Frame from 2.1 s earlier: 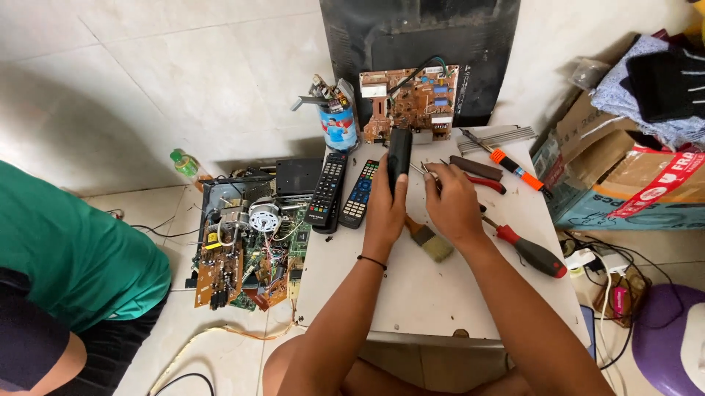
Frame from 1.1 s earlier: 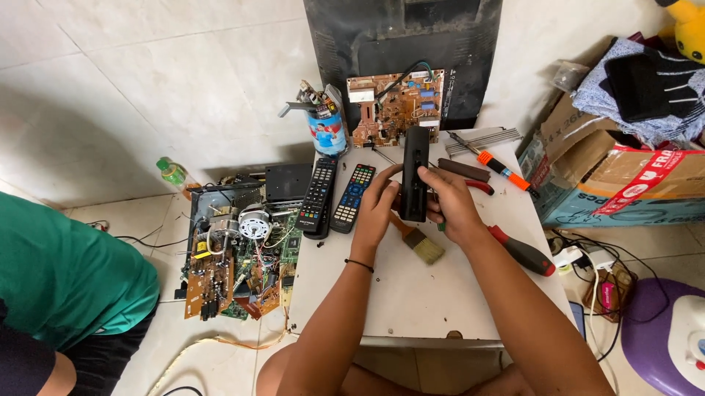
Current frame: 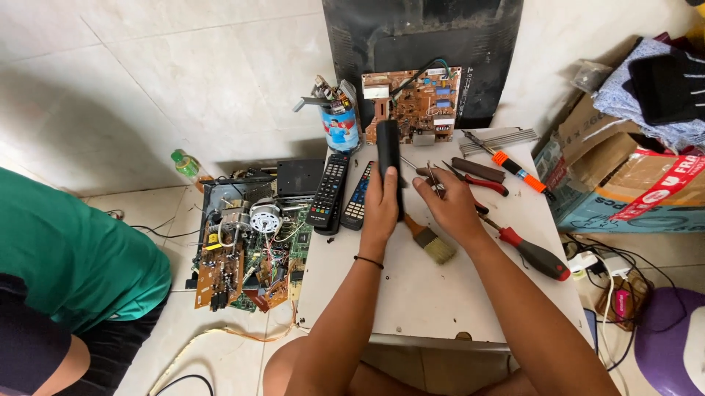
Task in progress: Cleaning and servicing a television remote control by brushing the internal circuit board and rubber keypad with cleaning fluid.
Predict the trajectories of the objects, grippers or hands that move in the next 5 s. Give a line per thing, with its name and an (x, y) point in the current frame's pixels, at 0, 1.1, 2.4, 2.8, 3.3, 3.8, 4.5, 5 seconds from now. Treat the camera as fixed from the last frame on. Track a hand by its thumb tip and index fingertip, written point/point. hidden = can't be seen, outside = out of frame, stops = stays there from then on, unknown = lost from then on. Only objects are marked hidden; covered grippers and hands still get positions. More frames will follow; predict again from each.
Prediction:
black remote with white buttons: (328, 189) (328, 189) (331, 173) (332, 151) (373, 161) (400, 167) (396, 173) (384, 163)
black remote with dark buttons: (389, 165) (389, 186) hidden hidden hidden hidden (359, 190) (359, 190)
remote with blue buttons: (358, 196) (361, 166) (364, 195) (362, 192) (365, 196) (368, 201) stops
small green screwdriver: (435, 181) hidden hidden hidden hidden hidden (430, 197) (428, 194)
left hand: (391, 172)/(388, 155) (379, 189)/(361, 156) (340, 193)/(316, 177) (346, 162)/(318, 153) (361, 164)/(375, 147) (408, 178)/(400, 164) (405, 182)/(392, 168) (395, 173)/(378, 155)
right hand: (414, 180)/(418, 171) (408, 211)/(413, 198) (367, 241)/(360, 208) (364, 235)/(363, 198) (411, 198)/(412, 188) (423, 197)/(432, 189) (425, 194)/(426, 190) (420, 192)/(420, 186)

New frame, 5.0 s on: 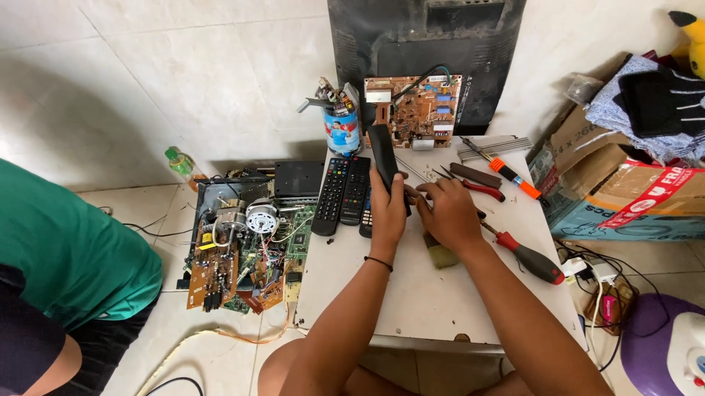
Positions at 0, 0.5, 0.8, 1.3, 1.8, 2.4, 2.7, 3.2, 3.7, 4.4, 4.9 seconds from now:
black remote with white buttons: (386, 165) (337, 160) (345, 158) (387, 163) (405, 167) (388, 169) (393, 175) (421, 180) (408, 178) (396, 171) (387, 172)
remote with blue buttons: (367, 211) (379, 189) (380, 189) (404, 150) (333, 189) stops
paintbrush with orange handle: (435, 245) (435, 245) (435, 245) (435, 245) (435, 245) (435, 245) (440, 245) (466, 163) (438, 193) (430, 197) (425, 216)
small green screwdriver: (425, 198) (435, 213) stops
left hand: (395, 175)/(379, 157) (353, 172)/(340, 152) (357, 174)/(340, 155) (395, 177)/(385, 159) (410, 182)/(398, 163) (387, 169)/(387, 160) (379, 172)/(396, 164) (407, 179)/(421, 169) (394, 177)/(414, 179) (391, 171)/(394, 164) (376, 174)/(393, 170)
right hand: (419, 196)/(419, 190) (385, 233)/(383, 218) (386, 225)/(388, 214) (414, 187)/(408, 170) (335, 221)/(319, 214) (424, 233)/(439, 223) (425, 240)/(444, 245) (459, 173)/(456, 163) (432, 203)/(429, 192) (424, 203)/(420, 199) (420, 219)/(416, 217)

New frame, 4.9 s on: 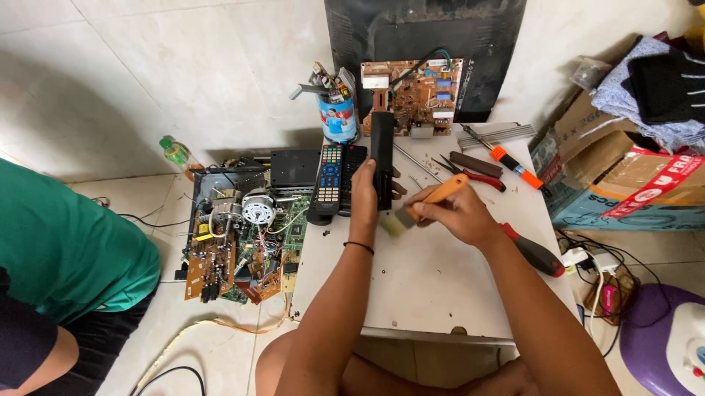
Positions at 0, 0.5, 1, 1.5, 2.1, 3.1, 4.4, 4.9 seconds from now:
black remote with white buttons: (381, 160) (382, 160) (389, 159) (393, 156) (392, 167) (405, 181) stops
paintbrush with orange handle: (419, 206) (429, 191) (432, 168) (422, 197) (441, 162) (442, 174) (424, 203) (412, 230)
left hand: (370, 162)/(388, 157) (367, 161)/(380, 147) (376, 159)/(389, 152) (382, 165)/(386, 143) (395, 157)/(382, 153) (386, 165)/(410, 180) (386, 157)/(394, 161) (385, 162)/(411, 180)
right hand: (414, 208)/(409, 206) (416, 199)/(416, 196) (427, 178)/(422, 161) (418, 200)/(411, 191) (437, 170)/(433, 155) (430, 181)/(423, 173) (423, 212)/(414, 209) (413, 240)/(404, 232)

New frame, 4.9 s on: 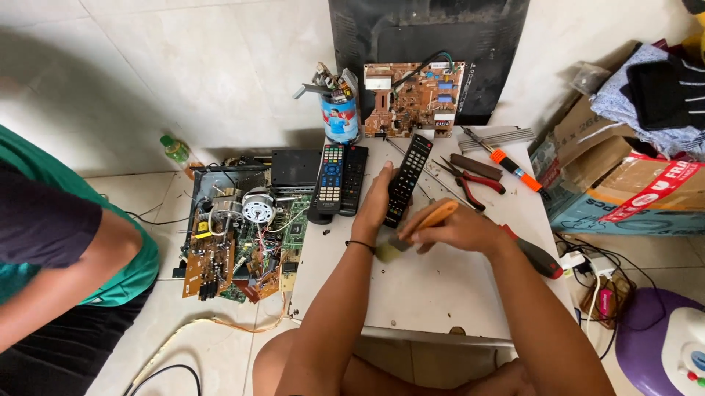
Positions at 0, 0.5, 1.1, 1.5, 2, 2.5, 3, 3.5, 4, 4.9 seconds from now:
black remote with white buttons: (407, 180) (400, 184) (401, 184) (403, 181) (405, 187) (405, 184) (401, 185) (409, 185) (413, 189) (382, 162)
paintbrush with orange handle: (412, 232) (420, 195) (423, 193) (447, 167) (437, 172) (446, 170) (436, 184) (458, 168) (460, 167) (409, 233)
left hand: (385, 165)/(411, 184) (381, 164)/(405, 186) (383, 165)/(402, 188) (383, 161)/(414, 178) (389, 166)/(411, 191) (383, 164)/(410, 182) (386, 165)/(403, 195) (399, 161)/(401, 176) (403, 164)/(422, 181) (385, 157)/(391, 165)
right hand: (413, 242)/(403, 234) (415, 205)/(406, 200) (413, 202)/(406, 194) (445, 172)/(438, 159) (429, 185)/(425, 175) (440, 176)/(439, 166) (428, 201)/(423, 188) (448, 171)/(440, 159) (457, 170)/(450, 160) (400, 222)/(412, 221)

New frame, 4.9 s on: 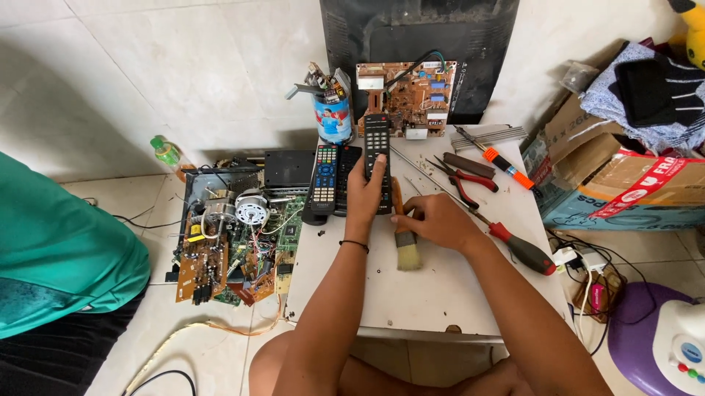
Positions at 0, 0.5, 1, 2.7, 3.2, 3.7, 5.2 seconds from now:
small green screwdriver: (415, 188) (421, 191) (419, 183) hidden hidden hidden (505, 192)
right hand: (395, 220)/(407, 219) (427, 197)/(429, 190) (418, 181)/(406, 179) unknown

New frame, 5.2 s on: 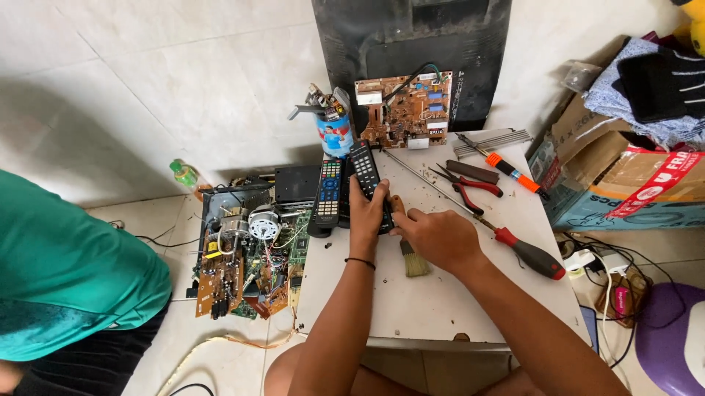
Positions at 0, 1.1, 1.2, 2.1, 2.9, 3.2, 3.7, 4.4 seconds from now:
small green screwdriver: (397, 223) (393, 224) (391, 222) (394, 225) (401, 205) (399, 211) (409, 212) (412, 209)
left hand: (388, 179)/(374, 175) (376, 183)/(363, 173) (376, 183)/(365, 174) (374, 179)/(363, 167) (377, 177)/(351, 162) (375, 178)/(351, 162) (390, 181)/(361, 160) (376, 178)/(371, 164)
right hand: (402, 228)/(405, 223) (403, 235)/(398, 228) (400, 236)/(397, 231) (389, 228)/(401, 230) (408, 211)/(399, 206) (409, 215)/(402, 212) (407, 215)/(407, 213) (409, 213)/(408, 213)

